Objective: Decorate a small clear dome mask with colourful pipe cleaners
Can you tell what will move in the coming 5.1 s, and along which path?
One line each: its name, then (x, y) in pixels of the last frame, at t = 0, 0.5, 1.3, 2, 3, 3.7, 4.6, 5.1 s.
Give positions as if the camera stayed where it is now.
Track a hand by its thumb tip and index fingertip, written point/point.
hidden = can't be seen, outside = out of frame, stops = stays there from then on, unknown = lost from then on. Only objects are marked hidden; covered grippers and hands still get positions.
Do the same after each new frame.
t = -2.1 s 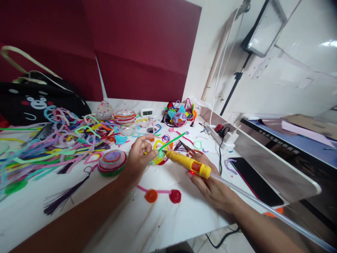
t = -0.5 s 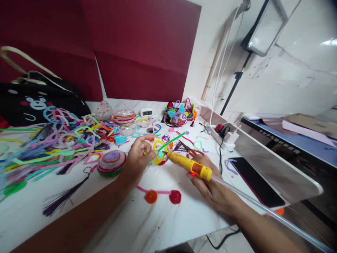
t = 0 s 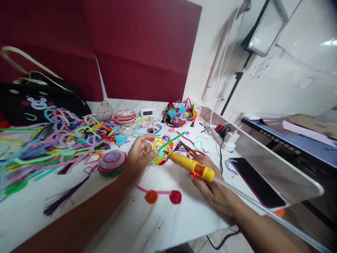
yellow hot glue gun: (193, 167) (190, 167) (191, 167) (192, 169) (190, 169) (190, 170) (179, 170) (181, 184)
clear dome mask with yellow and green trim: (158, 153) (159, 154) (159, 154) (158, 153) (158, 152) (158, 152) (152, 147) (156, 148)
green pipe cleaner: (172, 141) (173, 142) (172, 142) (170, 140) (170, 140) (170, 140) (160, 134) (163, 139)
left hand: (158, 150)/(154, 138) (159, 151)/(154, 140) (158, 151)/(154, 139) (157, 150)/(153, 138) (158, 149)/(152, 138) (157, 150)/(151, 138) (150, 145)/(143, 135) (154, 147)/(146, 136)
right hand: (192, 174)/(191, 173) (190, 175)/(190, 173) (192, 175)/(191, 173) (192, 176)/(188, 167) (191, 176)/(188, 171) (191, 176)/(188, 169) (188, 170)/(178, 160) (172, 145)/(167, 140)

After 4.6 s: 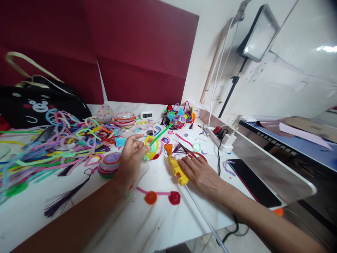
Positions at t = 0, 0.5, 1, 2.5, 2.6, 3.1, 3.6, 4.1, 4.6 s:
green pipe cleaner: (160, 136) (162, 141) (160, 146) (157, 150) (157, 150) hidden hidden hidden hidden
left hand: (150, 146)/(143, 137) (154, 149)/(146, 138) (154, 149)/(145, 138) (152, 148)/(145, 138) (152, 148)/(146, 138) (152, 146)/(149, 142) (154, 146)/(149, 144) (153, 148)/(144, 151) (152, 147)/(141, 151)
right hand: (186, 171)/(178, 162) (171, 147)/(167, 142) (167, 147)/(165, 149) (162, 153)/(157, 154) (162, 153)/(156, 154) (161, 155)/(157, 156) (163, 155)/(157, 157) (161, 158)/(156, 158) (159, 152)/(155, 152)

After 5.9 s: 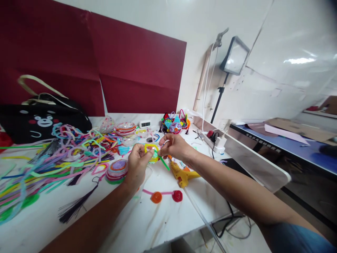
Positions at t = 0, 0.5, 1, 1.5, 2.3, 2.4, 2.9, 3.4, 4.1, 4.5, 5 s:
clear dome mask with yellow and green trim: (152, 153) (152, 153) (153, 155) (159, 157) (162, 166) (162, 166) (161, 166) (159, 161) (159, 160) stops
green pipe cleaner: (164, 163) (164, 161) (166, 162) (171, 162) (174, 167) (174, 167) (173, 166) (169, 158) (167, 156) (167, 154) (165, 152)
red-handled scissors: (194, 159) (194, 159) (194, 159) (194, 159) (194, 159) (194, 159) (194, 159) (194, 159) (191, 154) (202, 146) (192, 168)
left hand: (154, 151)/(144, 153) (153, 150)/(144, 152) (155, 151)/(148, 153) (161, 153)/(158, 152) (167, 164)/(165, 161) (166, 164)/(164, 162) (165, 163)/(162, 163) (161, 158)/(158, 158) (160, 156)/(156, 157) (159, 155)/(154, 157) (157, 153)/(153, 157)
right hand: (159, 155)/(161, 146) (158, 153)/(161, 139) (160, 155)/(157, 139) (166, 157)/(159, 143) (167, 163)/(156, 149) (167, 163)/(156, 149) (169, 161)/(160, 144) (199, 179)/(189, 172) (193, 161)/(191, 154) (197, 154)/(199, 141) (190, 179)/(189, 172)

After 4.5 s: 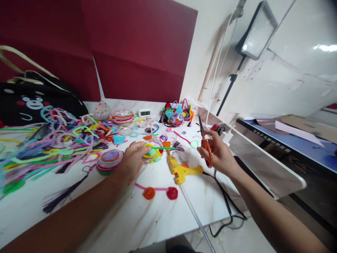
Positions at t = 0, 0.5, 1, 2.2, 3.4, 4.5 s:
red-handled scissors: (205, 143) (191, 173) (184, 172) (176, 166) stops
right hand: (198, 150)/(201, 136) (187, 178)/(186, 170) (179, 176)/(180, 168) (180, 165)/(178, 161) (180, 161)/(180, 163) (180, 164)/(179, 163)

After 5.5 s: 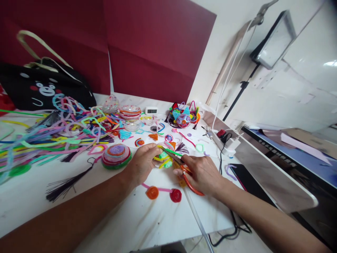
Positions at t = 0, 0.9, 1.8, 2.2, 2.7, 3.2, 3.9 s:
clear dome mask with yellow and green trim: (163, 157) (164, 155) (169, 158) (170, 158) (170, 159) (171, 161) (172, 163)
red-handled scissors: (184, 169) (208, 164) (221, 166) (221, 166) (221, 166) hidden hidden
left hand: (165, 151)/(164, 152) (168, 152)/(164, 152) (175, 156)/(173, 154) (176, 162)/(172, 156) (174, 167)/(172, 156) (176, 166)/(173, 157) (177, 170)/(174, 160)
right hand: (176, 170)/(184, 168) (202, 164)/(206, 164) (177, 155)/(178, 159) (179, 155)/(178, 158) (176, 156)/(179, 158) (174, 159)/(181, 159) (179, 158)/(182, 158)

